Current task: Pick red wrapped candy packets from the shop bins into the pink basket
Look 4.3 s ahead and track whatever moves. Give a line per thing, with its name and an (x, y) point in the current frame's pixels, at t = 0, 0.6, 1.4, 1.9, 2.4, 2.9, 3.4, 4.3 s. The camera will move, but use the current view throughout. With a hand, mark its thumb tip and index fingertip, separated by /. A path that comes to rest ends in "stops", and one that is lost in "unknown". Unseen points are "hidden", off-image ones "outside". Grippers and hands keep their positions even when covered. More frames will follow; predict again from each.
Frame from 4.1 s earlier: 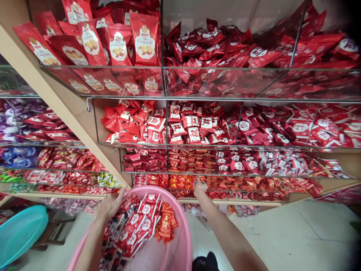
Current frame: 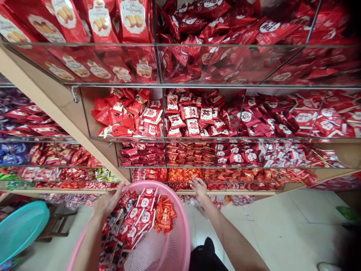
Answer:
red and gold candy packet: hidden hidden (177, 230) (175, 243) (169, 240) stops
red and gold candy packet: hidden hidden hidden hidden hidden hidden (197, 182) (178, 232)
right hand: (191, 177)/(194, 179) (201, 187)/(203, 188) (186, 226)/(180, 225) (183, 237)/(177, 241) (190, 184)/(192, 187) (189, 167)/(188, 169) (195, 178)/(199, 183) (178, 221)/(180, 225)

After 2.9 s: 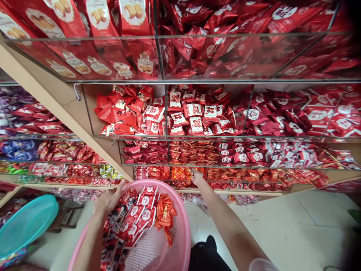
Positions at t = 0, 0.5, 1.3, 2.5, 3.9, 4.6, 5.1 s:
red and gold candy packet: hidden (200, 181) (180, 232) (180, 223) stops
red and gold candy packet: hidden hidden hidden hidden (188, 186) (164, 251) (164, 233)
left hand: (124, 189)/(118, 192) (131, 179)/(124, 191) (134, 178)/(127, 187) (125, 186)/(121, 190) (132, 180)/(125, 190) stops
right hand: (191, 166)/(190, 167) (197, 176)/(201, 182) (179, 219)/(182, 223) (186, 161)/(185, 161) (195, 189)/(193, 183) (169, 237)/(164, 232) (160, 258)/(155, 251)

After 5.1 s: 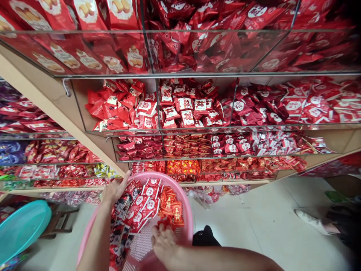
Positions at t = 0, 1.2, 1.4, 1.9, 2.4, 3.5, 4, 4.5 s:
pink plastic basket: (138, 224) (137, 224) (136, 224) (132, 230) (133, 225) (134, 227) (132, 227) (135, 229)
red and gold candy packet: (162, 224) (157, 226) (157, 226) (156, 229) stops
left hand: (129, 176)/(121, 186) (129, 174)/(120, 184) (128, 175)/(119, 185) (121, 182)/(116, 192) (123, 180)/(119, 187) stops
right hand: (159, 247)/(154, 241) (160, 231)/(154, 233) (157, 238)/(158, 241) (199, 179)/(199, 173) (190, 181)/(194, 172) (200, 172)/(198, 172) (198, 178)/(195, 177) (195, 182)/(192, 181)

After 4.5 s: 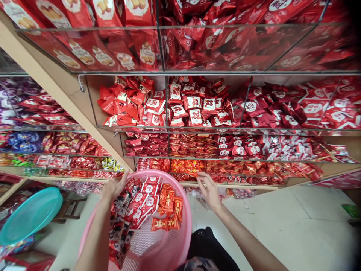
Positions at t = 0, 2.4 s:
left hand: (129, 173)/(124, 183) (123, 179)/(119, 184)
right hand: (199, 182)/(196, 181) (190, 158)/(190, 160)

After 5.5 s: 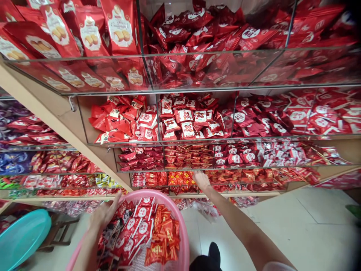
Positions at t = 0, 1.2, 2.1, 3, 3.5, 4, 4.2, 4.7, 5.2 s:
pink plastic basket: hidden (134, 250) (134, 251) (133, 245) (131, 243) (131, 245) (130, 246) (134, 243) (134, 245)
red and gold candy packet: hidden (177, 227) (173, 225) (168, 213) stops
red and gold candy packet: hidden hidden hidden hidden hidden hidden (197, 177) (199, 182) (202, 201)
right hand: (194, 175)/(195, 173) (179, 226)/(181, 228) (171, 217)/(178, 220) (193, 182)/(191, 182) (190, 173)/(192, 170) unknown

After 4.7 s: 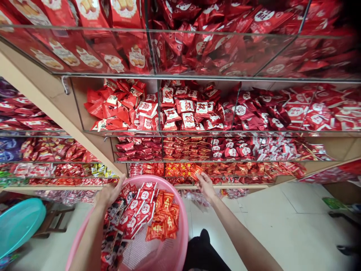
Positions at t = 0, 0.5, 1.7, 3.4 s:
pink plastic basket: (131, 228) (131, 230) (131, 240) (127, 231)
red and gold candy packet: (196, 173) (199, 190) (160, 231) hidden
left hand: (125, 179)/(117, 189) (126, 178)/(117, 187) (123, 181)/(114, 192) (116, 187)/(110, 195)
right hand: (197, 174)/(199, 175) (199, 191)/(192, 188) (159, 245)/(156, 230) (177, 174)/(178, 170)

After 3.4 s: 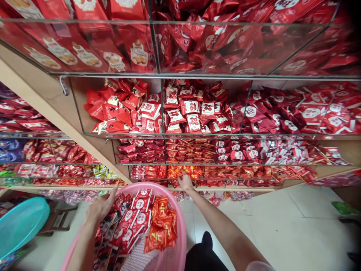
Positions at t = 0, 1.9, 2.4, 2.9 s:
left hand: (118, 190)/(111, 198) (111, 208)/(110, 201) (112, 206)/(111, 204) (116, 197)/(112, 201)

